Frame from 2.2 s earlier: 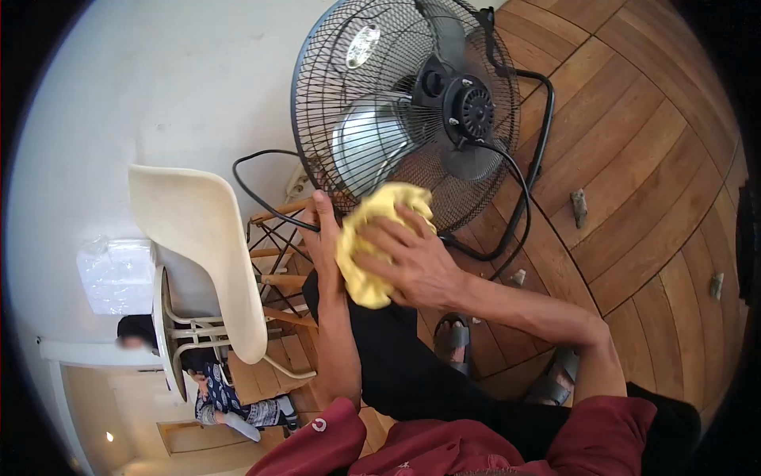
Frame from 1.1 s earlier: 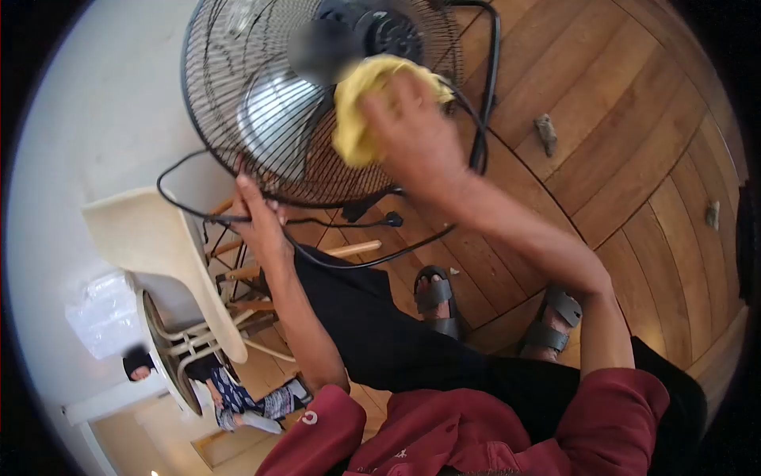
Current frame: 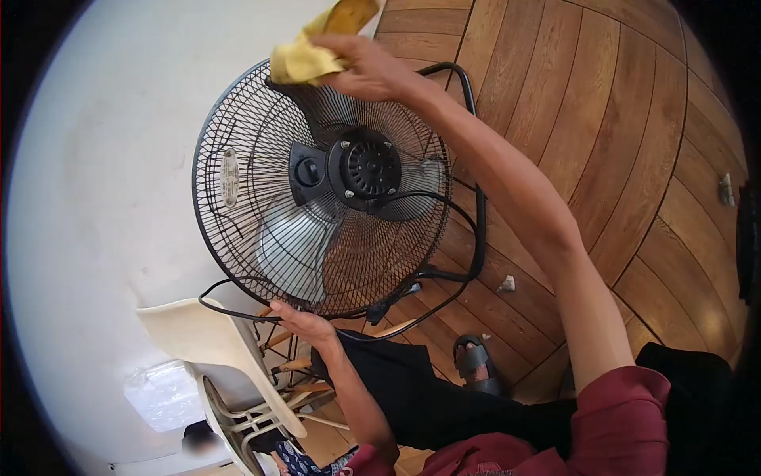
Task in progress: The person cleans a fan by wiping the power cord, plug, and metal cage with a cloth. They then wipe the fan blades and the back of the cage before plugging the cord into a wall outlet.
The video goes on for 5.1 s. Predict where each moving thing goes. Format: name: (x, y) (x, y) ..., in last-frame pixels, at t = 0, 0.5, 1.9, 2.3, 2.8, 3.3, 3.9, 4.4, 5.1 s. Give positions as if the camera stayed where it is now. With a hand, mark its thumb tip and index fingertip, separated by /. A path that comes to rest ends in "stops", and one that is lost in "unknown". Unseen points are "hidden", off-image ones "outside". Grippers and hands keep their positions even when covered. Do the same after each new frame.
black metal floor fan: (323, 184) (323, 182) (331, 189) (330, 200) (326, 202) (323, 199) (324, 197) (321, 183) (319, 180)
yellow cloth: (315, 50) (354, 19) (445, 176) (475, 156) (442, 232) (335, 295) (406, 247) (426, 27) (385, 30)
black power cord with plug: (386, 336) (387, 335) (394, 336) (390, 343) (387, 345) (420, 352) (392, 346) (395, 335) (387, 335)
right hand: (323, 76)/(313, 43) (361, 47)/(357, 28) (445, 191)/(446, 171) (464, 165)/(461, 160) (435, 251)/(442, 222) (357, 337)/(328, 340) (420, 280)/(400, 279) (423, 31)/(418, 26) (381, 19)/(382, 19)

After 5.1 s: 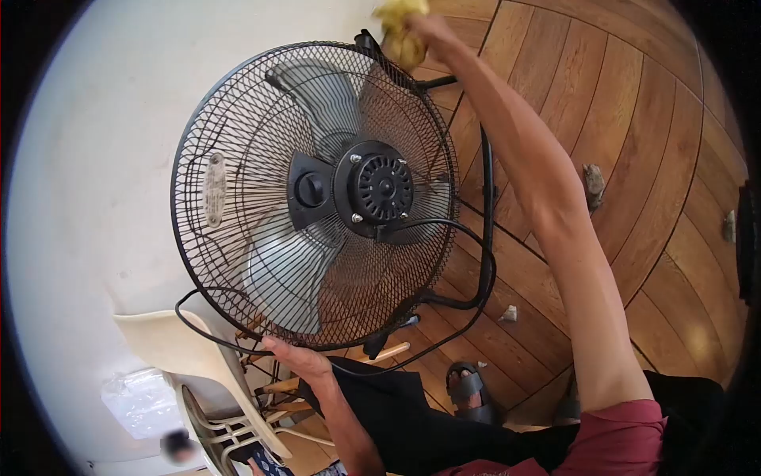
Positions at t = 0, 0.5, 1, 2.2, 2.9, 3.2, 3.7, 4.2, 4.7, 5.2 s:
black metal floor fan: (316, 194) (317, 197) (316, 211) (323, 268) (328, 292) (327, 288) (326, 287) (327, 292) (319, 242) (317, 222)
yellow cloth: (402, 31) (429, 71) (502, 223) (481, 272) (419, 339) (410, 323) (399, 339) (484, 259) (488, 261) (468, 89)
left hand: (259, 342)/(251, 316) (256, 343)/(254, 326) (259, 337)/(252, 317) (258, 335)/(253, 313) (258, 333)/(264, 310) (260, 334)/(260, 311) (258, 333)/(264, 307) (261, 335)/(264, 305) (267, 333)/(255, 315) unknown
right hand: (400, 18)/(400, 18) (436, 89)/(421, 80) (502, 244)/(486, 225) (476, 303)/(462, 283) (429, 351)/(406, 346) (411, 339)/(396, 335) (409, 344)/(388, 339) (503, 276)/(484, 263) (500, 281)/(480, 279) (473, 105)/(458, 86)

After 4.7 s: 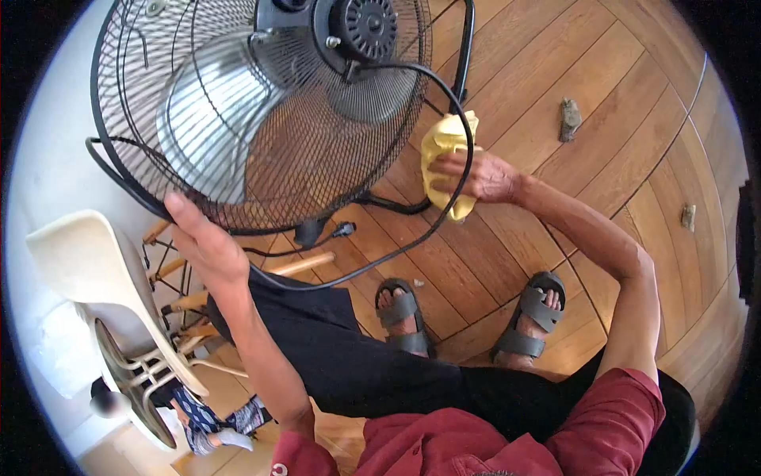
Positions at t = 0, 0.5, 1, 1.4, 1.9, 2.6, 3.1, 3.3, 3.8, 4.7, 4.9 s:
black metal floor fan: (264, 89) (266, 68) (269, 50) (270, 47) (273, 44) (268, 52) (271, 43) (269, 43) (269, 40) (266, 122) (278, 156)
yellow cloth: (447, 162) (461, 1) outside outside outside outside outside outside outside outside (375, 249)
black power cord with plug: (333, 283) (335, 275) (337, 266) (335, 265) (333, 265) (330, 266) (342, 269) (339, 275) (340, 277) (323, 290) (302, 295)
right hand: (456, 187)/(436, 179) (462, 16)/outside outside outside outside outside outside outside outside outside (383, 249)/(340, 211)

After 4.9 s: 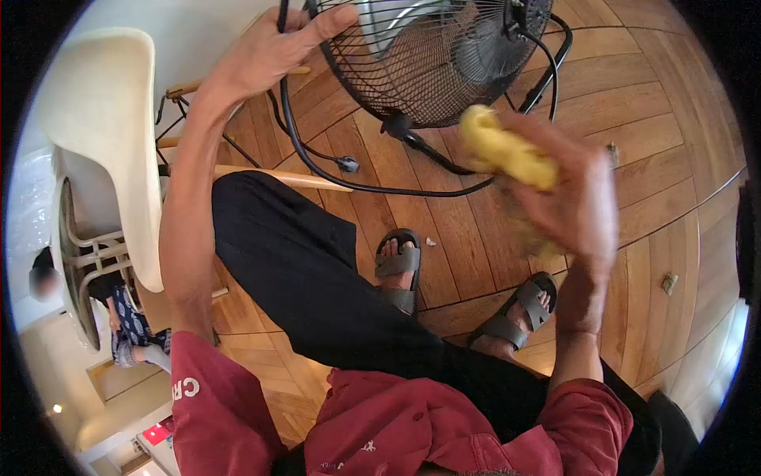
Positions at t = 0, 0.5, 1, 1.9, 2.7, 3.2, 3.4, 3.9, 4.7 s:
black metal floor fan: (428, 50) (403, 43) (384, 41) (433, 5) outside outside outside outside (553, 12)
yellow cloth: (511, 155) (433, 150) (402, 141) (572, 79) (522, 23) (496, 52) (421, 1) (472, 6) (728, 185)
black power cord with plug: (369, 188) (350, 185) (344, 182) (366, 173) (388, 119) (351, 89) (329, 112) (340, 74) (472, 220)
left hand: (330, 30)/(293, 57) (359, 29)/(319, 76) (346, 30)/(308, 74) (365, 8)/(345, 43) outside/(334, 11) outside/(337, 4) outside/(314, 22) outside (530, 261)/(527, 263)
right hand: (511, 160)/(507, 109) (436, 158)/(420, 118) (426, 157)/(403, 119) (649, 116)/(619, 65) (515, 23)/(529, 16) (400, 63)/(510, 33) (360, 41)/outside (405, 48)/outside unknown

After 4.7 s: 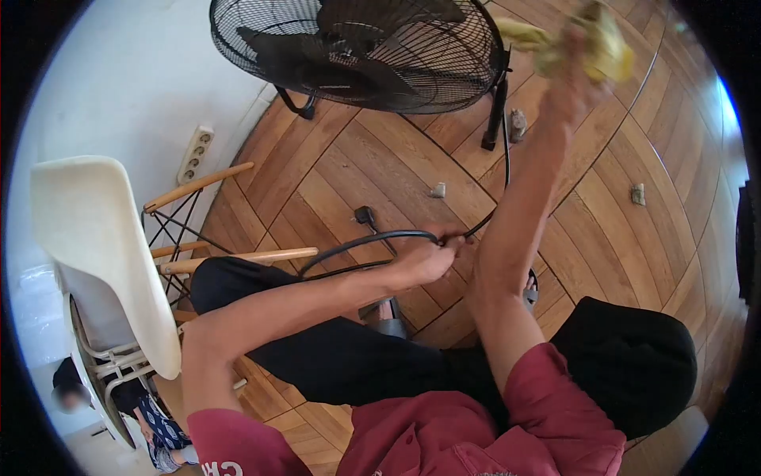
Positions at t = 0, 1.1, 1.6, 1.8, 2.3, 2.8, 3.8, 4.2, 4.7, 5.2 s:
yellow cloth: (583, 50) (514, 171) (593, 171) (605, 180) (629, 191) (658, 216) (618, 187) (570, 160) (561, 153) (551, 145)
black power cord with plug: (410, 234) (537, 238) stops
oblong gray stone: (517, 125) (517, 125) (517, 125) (517, 125) (562, 138) (608, 156) (473, 209) hidden hidden hidden
left hand: (464, 241)/(467, 245) outside (441, 209)/(452, 194) (478, 190)/(486, 180) (515, 135)/(517, 120) (599, 159)/(599, 149) (480, 227)/(479, 207) (391, 270)/(389, 262) (329, 237)/(329, 226) (343, 171)/(333, 166)
right hand: (572, 37)/(591, 37) (500, 173)/(516, 167) (583, 152)/(600, 157) (594, 160)/(608, 168) (623, 174)/(631, 180) (668, 211)/(669, 215) (657, 185)/(647, 168) (605, 147)/(596, 133) (598, 145)/(592, 128) (582, 131)/(582, 117)

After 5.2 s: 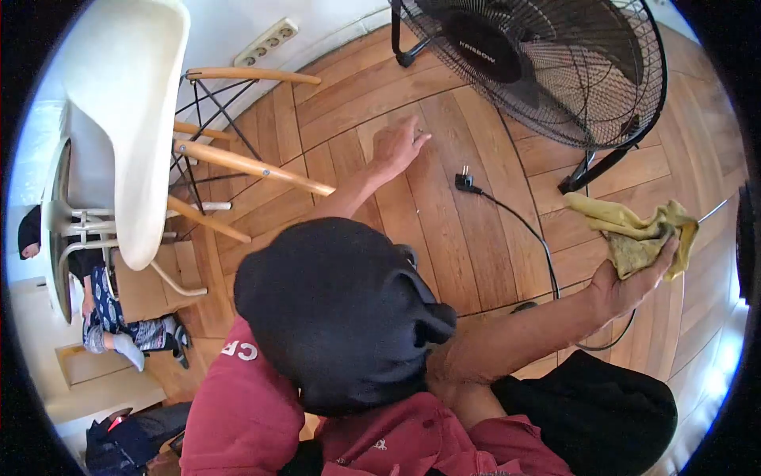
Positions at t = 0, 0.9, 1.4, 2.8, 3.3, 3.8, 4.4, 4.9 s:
black metal floor fan: (541, 62) (541, 62) (522, 16) (544, 29) (548, 23) (540, 20) (550, 22) (550, 15)
yellow cloth: (640, 236) (614, 189) (617, 163) (601, 190) (598, 75) (645, 105) (549, 61) (630, 31)
left hand: (422, 135)/(414, 125) (328, 37)/(307, 15) outside unknown
right hand: (672, 244)/(672, 229) (625, 177)/(632, 178) (617, 139)/(620, 142) (647, 232)/(636, 197) (617, 96)/(645, 94) (656, 101)/(667, 113) (539, 67)/(589, 51) (622, 12)/(641, 10)

